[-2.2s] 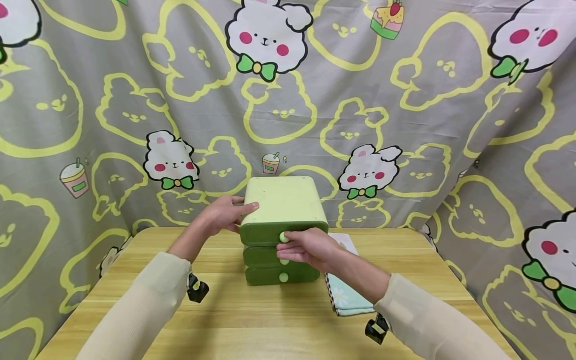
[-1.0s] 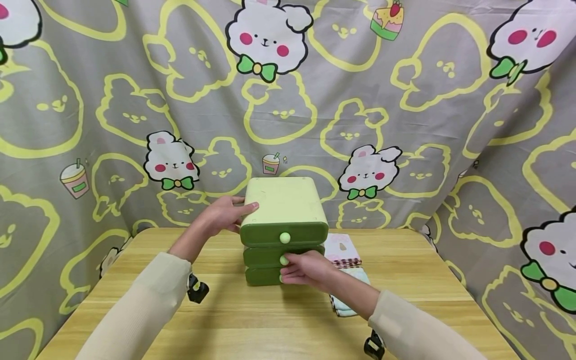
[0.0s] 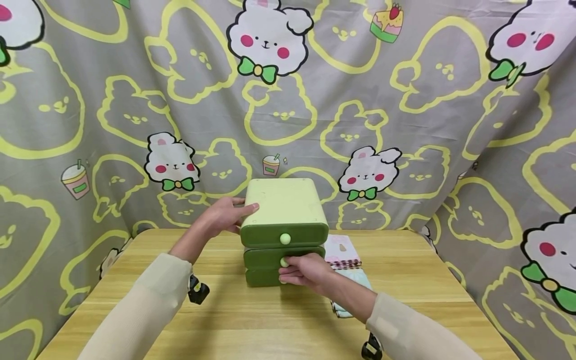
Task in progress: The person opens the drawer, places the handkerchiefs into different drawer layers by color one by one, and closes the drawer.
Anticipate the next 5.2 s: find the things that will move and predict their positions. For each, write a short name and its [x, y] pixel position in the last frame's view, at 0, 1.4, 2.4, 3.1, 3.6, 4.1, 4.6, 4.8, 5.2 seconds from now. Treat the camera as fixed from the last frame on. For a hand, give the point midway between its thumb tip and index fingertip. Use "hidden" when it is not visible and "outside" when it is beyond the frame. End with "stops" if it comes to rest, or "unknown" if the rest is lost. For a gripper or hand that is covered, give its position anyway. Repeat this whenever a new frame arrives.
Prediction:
green drawer with round knob: [278, 260] [286, 283] [288, 290] stops
right hand: [284, 265] [286, 308] [286, 328] [288, 329] [299, 331] [315, 276] [345, 244] [354, 247] [365, 259]

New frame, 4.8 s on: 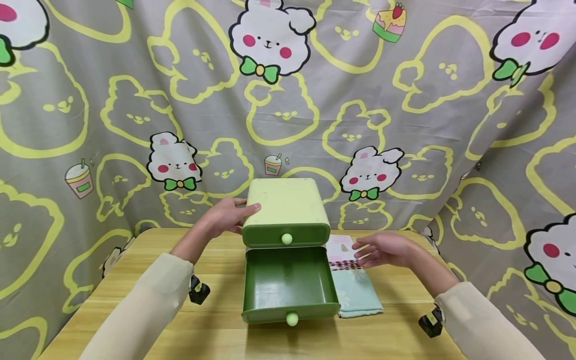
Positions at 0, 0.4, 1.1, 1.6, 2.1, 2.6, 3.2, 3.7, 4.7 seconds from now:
mint green folded handkerchief: [356, 292] [356, 292] [356, 292] [351, 292] [350, 292] [350, 291] [348, 286] [346, 282] [352, 264]
right hand: [356, 247] [367, 259] [371, 275] [363, 276] [358, 276] [352, 276] [349, 278] [351, 271] [358, 248]

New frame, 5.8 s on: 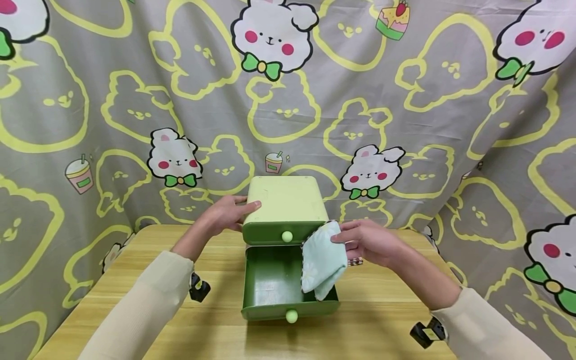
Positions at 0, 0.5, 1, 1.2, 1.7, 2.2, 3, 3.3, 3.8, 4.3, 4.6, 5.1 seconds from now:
mint green folded handkerchief: [323, 259] [301, 263] [296, 266] [298, 269] [299, 276] [296, 279] [287, 273] [285, 269] [282, 267] [283, 266] [285, 267] [289, 266]
right hand: [327, 241] [307, 245] [304, 250] [306, 256] [309, 266] [316, 274] [306, 269] [306, 271] [303, 269] [302, 267] [305, 270] [312, 267]

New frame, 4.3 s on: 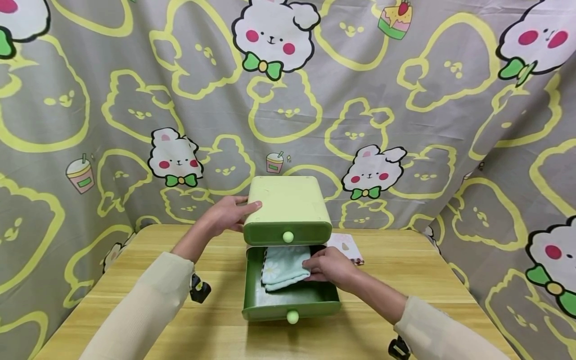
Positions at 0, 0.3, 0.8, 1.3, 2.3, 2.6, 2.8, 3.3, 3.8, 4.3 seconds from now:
green drawer with round knob: [289, 297] [289, 297] [289, 297] [289, 297] [289, 297] [289, 298] [289, 297] [289, 291] [287, 282] [285, 271]
right hand: [303, 268] [306, 270] [313, 267] [305, 269] [295, 340] [294, 337] [294, 333] [289, 318] [288, 296] [286, 281]

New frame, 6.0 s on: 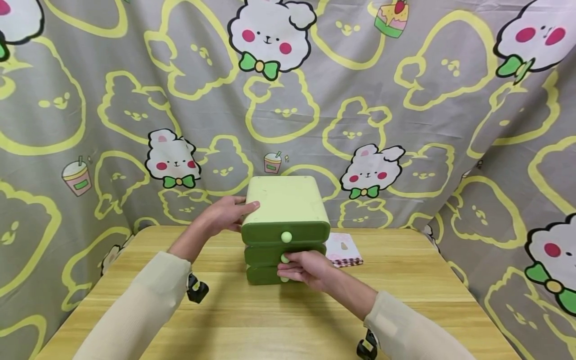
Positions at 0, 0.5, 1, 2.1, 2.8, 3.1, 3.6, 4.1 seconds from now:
green drawer with round knob: [272, 276] [272, 276] [272, 276] [278, 277] [282, 281] [284, 286] [284, 293] [285, 297]
right hand: [283, 260] [283, 262] [287, 282] [282, 282] [281, 292] [282, 304] [282, 319] [283, 330]

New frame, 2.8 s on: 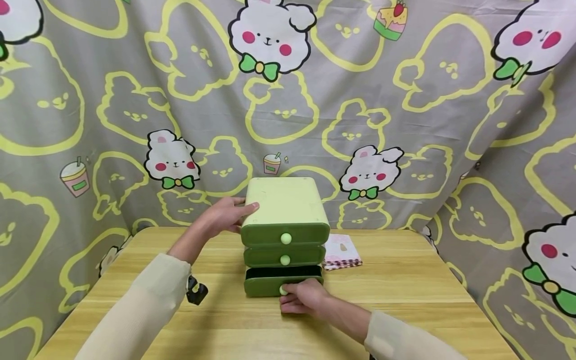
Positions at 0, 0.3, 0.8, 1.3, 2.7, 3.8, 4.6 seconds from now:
green drawer with round knob: [282, 282] [284, 287] [284, 294] stops
right hand: [281, 294] [282, 305] [281, 320] [283, 331] [303, 301] [358, 241] [360, 239]

